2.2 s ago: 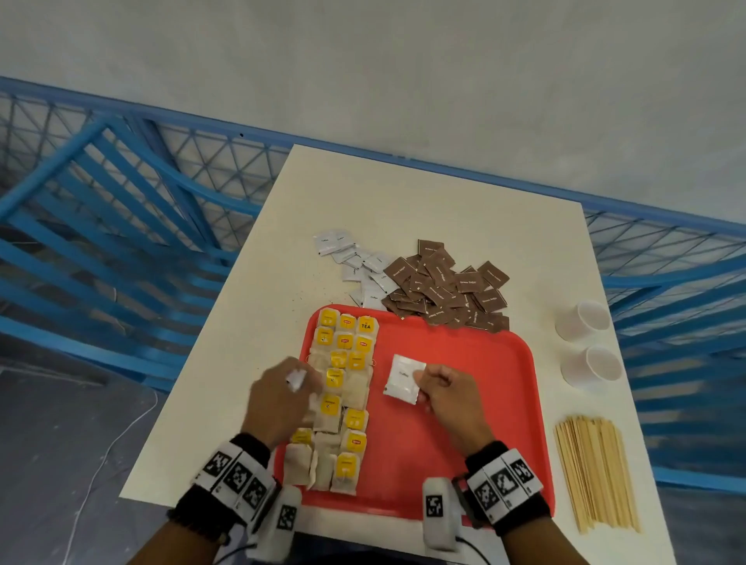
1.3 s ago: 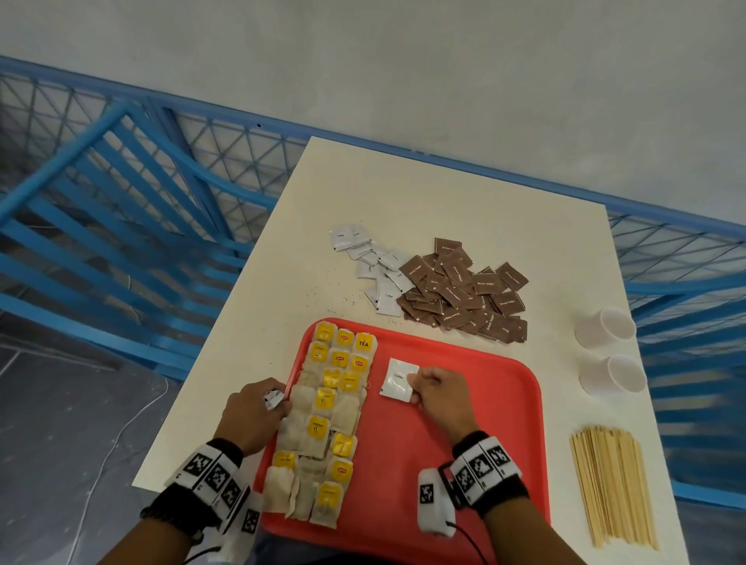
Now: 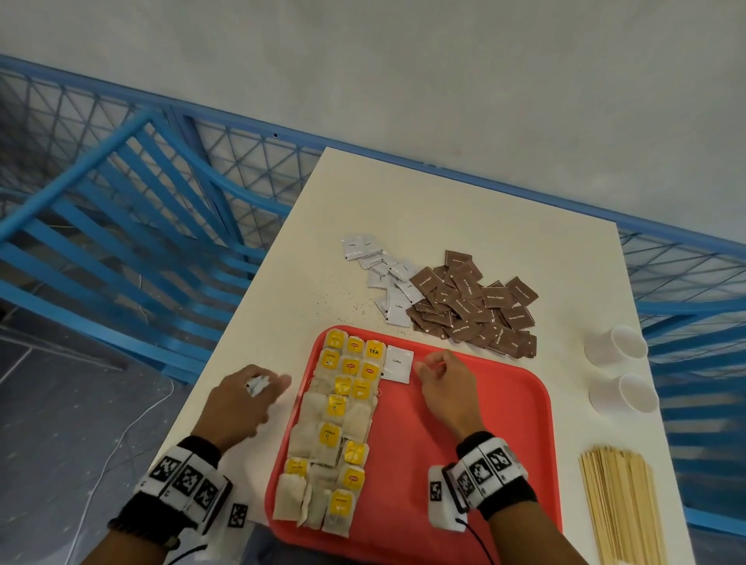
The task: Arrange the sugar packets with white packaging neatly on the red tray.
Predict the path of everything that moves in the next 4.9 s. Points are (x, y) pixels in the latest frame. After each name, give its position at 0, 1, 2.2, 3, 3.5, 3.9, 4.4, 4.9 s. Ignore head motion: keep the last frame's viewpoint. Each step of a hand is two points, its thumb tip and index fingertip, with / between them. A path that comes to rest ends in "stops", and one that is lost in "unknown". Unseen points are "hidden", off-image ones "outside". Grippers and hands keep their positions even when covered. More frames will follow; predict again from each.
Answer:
white sugar packet: hidden (392, 380) (408, 414) (423, 372) (423, 371) (423, 371) (424, 370) (431, 373)
small stack of white sugar packets: (258, 384) (363, 400) (360, 382) (337, 394) (338, 395) (337, 397) (344, 408) (354, 427)
left hand: (293, 378)/(278, 388) (406, 393)/(398, 392) (392, 389)/(389, 382) (367, 398)/(362, 392) (369, 397)/(364, 394) (369, 395)/(366, 396) (378, 390)/(373, 395) (353, 354)/(392, 380)
right hand: (420, 362)/(423, 365) (418, 378)/(419, 372) (415, 399)/(414, 410) (430, 372)/(439, 374) (420, 376)/(435, 366) (426, 372)/(439, 364) (419, 388)/(433, 371) (373, 415)/(382, 391)

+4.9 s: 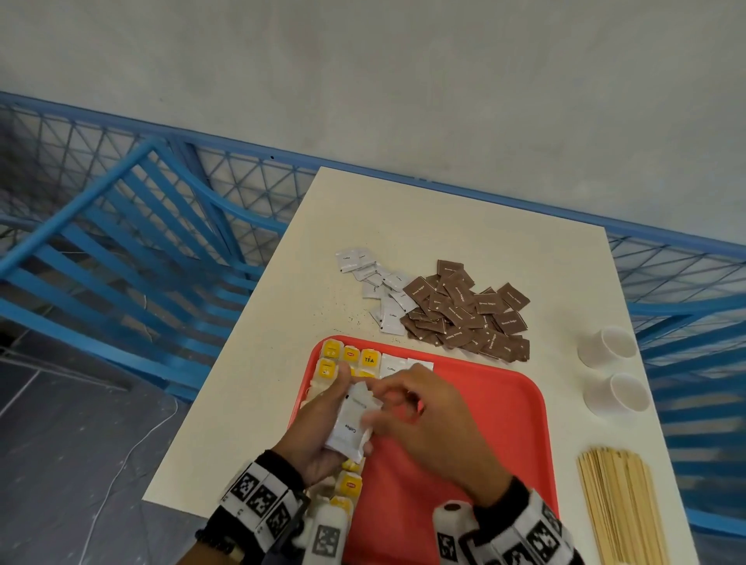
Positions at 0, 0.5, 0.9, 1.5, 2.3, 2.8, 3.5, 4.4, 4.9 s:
white sugar packet: (358, 414) (385, 408) (384, 443) (389, 416) (384, 410) (385, 406) stops
white sugar packet: hidden hidden hidden hidden hidden hidden (372, 432) (398, 452) (416, 415)
small stack of white sugar packets: (347, 431) (347, 435) (344, 429) (321, 433) (327, 436) (327, 435) (354, 440) (355, 424) (375, 431)
left hand: (344, 360)/(384, 385) (357, 379)/(377, 399) (376, 435)/(359, 448) (347, 435)/(333, 457) (356, 437)/(341, 455) (364, 430)/(345, 453) (380, 394)/(378, 412) (383, 426)/(375, 445) (390, 434)/(392, 430)
right hand: (362, 417)/(371, 393) (402, 400)/(407, 422) (394, 445)/(401, 466) (397, 413)/(408, 431) (378, 433)/(397, 414) (380, 422)/(399, 411) (386, 418)/(391, 428) (398, 438)/(396, 442) (424, 410)/(437, 414)

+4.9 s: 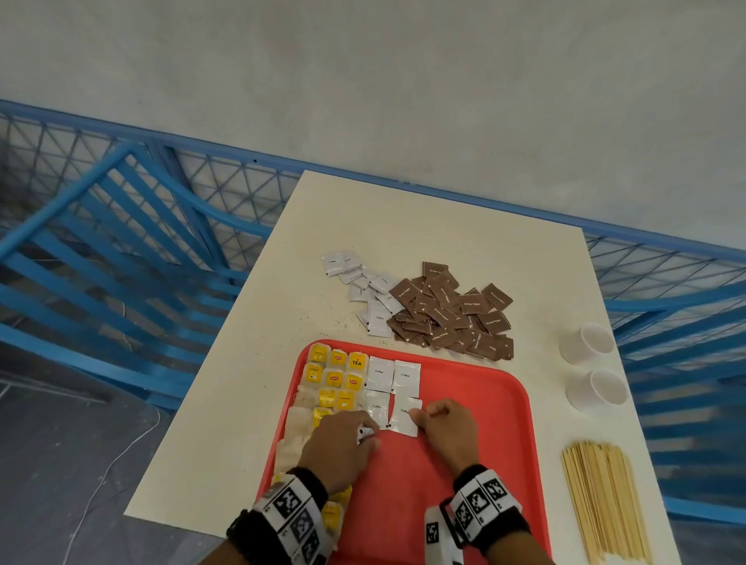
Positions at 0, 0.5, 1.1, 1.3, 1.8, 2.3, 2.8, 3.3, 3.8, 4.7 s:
white sugar packet: hidden hidden hidden hidden (359, 421) (368, 454) (392, 503) (380, 456) (369, 446) hidden
small stack of white sugar packets: (364, 433) hidden hidden hidden (347, 438) (356, 466) (340, 481) (311, 476) (305, 474) (360, 454)
left hand: (379, 436)/(381, 432) (361, 415)/(369, 408) (363, 416)/(371, 411) (362, 417)/(371, 410) (350, 364)/(399, 396) (378, 388)/(406, 422) (383, 495)/(356, 509) (348, 476)/(334, 495) (342, 471)/(327, 493) (380, 398)/(392, 427)
right hand: (412, 411)/(425, 415) (399, 433)/(414, 411) (400, 429)/(414, 421) (398, 429)/(414, 425) (401, 405)/(400, 408) (381, 420)/(389, 431) (389, 464)/(392, 476) (388, 457)/(396, 471) (376, 454)/(400, 475) (377, 450)/(392, 448)

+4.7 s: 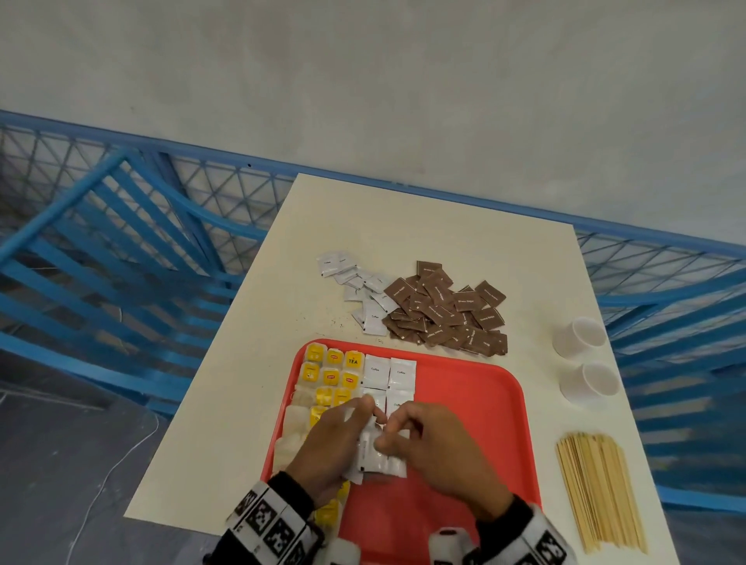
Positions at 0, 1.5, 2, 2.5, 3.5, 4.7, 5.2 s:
white sugar packet: (385, 452) (412, 492) (382, 449) (393, 448) stops
white sugar packet: hidden hidden hidden hidden (337, 462) (368, 498) (357, 498)
small stack of white sugar packets: (357, 448) (329, 445) (344, 450) (347, 457) (332, 473) (293, 439) (281, 450)
left hand: (374, 393)/(388, 422) (361, 434)/(358, 447) (381, 459)/(366, 486) (384, 462)/(369, 486) (342, 401)/(366, 437) (323, 437)/(321, 446) (315, 443)/(312, 454)
right hand: (373, 444)/(387, 442) (407, 495)/(424, 486) (404, 406)/(401, 424) (392, 448)/(402, 470) (388, 437)/(393, 439) (378, 488)/(397, 517) (375, 505)/(386, 523)

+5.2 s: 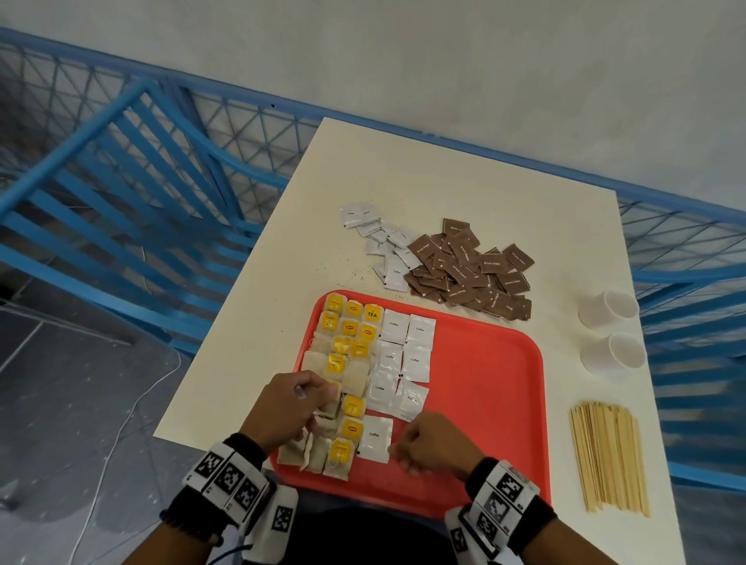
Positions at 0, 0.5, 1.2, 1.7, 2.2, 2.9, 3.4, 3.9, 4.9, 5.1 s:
red plastic tray: (414, 403) (414, 403) (414, 403) (414, 408) (416, 396) (419, 388) stops
white sugar packet: (409, 400) (409, 400) (409, 400) (409, 400) (409, 400) (417, 381) stops
white sugar packet: (375, 438) (374, 437) (375, 431) (385, 417) stops
white sugar packet: hidden hidden hidden hidden hidden hidden (352, 394) (391, 365) (411, 397) (413, 420)
left hand: (333, 387)/(330, 397) (340, 385)/(339, 395) (337, 386)/(335, 397) (294, 370)/(291, 385) (301, 361)/(302, 372) (344, 373)/(341, 374) (335, 324)/(389, 342) (386, 355)/(369, 364) (398, 358)/(392, 366) (385, 424)/(386, 407)
right hand: (387, 449)/(397, 465) (378, 466)/(403, 450) (370, 447)/(396, 441) (519, 413)/(546, 417) (542, 413)/(543, 413) (416, 404)/(411, 381) (406, 360)/(406, 365) (401, 363)/(406, 379) (419, 393)/(424, 404) (423, 418)/(429, 434)

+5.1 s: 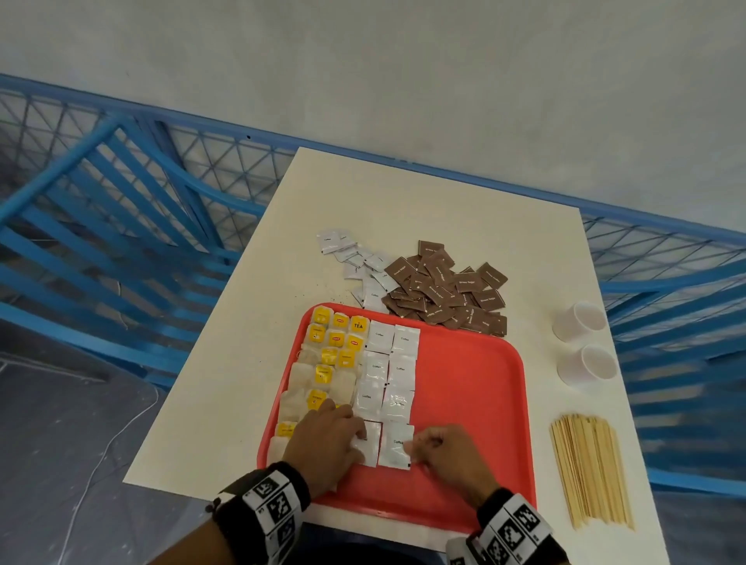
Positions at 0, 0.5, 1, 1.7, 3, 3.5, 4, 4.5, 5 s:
white sugar packet: (367, 444) (369, 443) (368, 442) (372, 435) hidden hidden hidden hidden (358, 430)
white sugar packet: (395, 446) (390, 446) (387, 449) (392, 444) hidden hidden hidden hidden (386, 434)
bunch of white sugar packets: (342, 245) (342, 245) (342, 245) (342, 245) (331, 242) (350, 248) (343, 269) (341, 263) (357, 368)
left hand: (367, 452)/(368, 434) (342, 485)/(352, 466) (362, 480)/(361, 461) (378, 462)/(372, 456) (298, 251)/(293, 264) (282, 268)/(301, 269) (287, 276)/(306, 281) (317, 266)/(339, 266) (375, 353)/(384, 338)
right hand: (405, 443)/(412, 460) (391, 450)/(410, 456) (388, 443)/(423, 468) (406, 461)/(430, 467) (334, 236)/(350, 248) (349, 270)/(349, 241) (355, 275)/(347, 260) (345, 287)/(335, 280) (381, 371)/(360, 345)

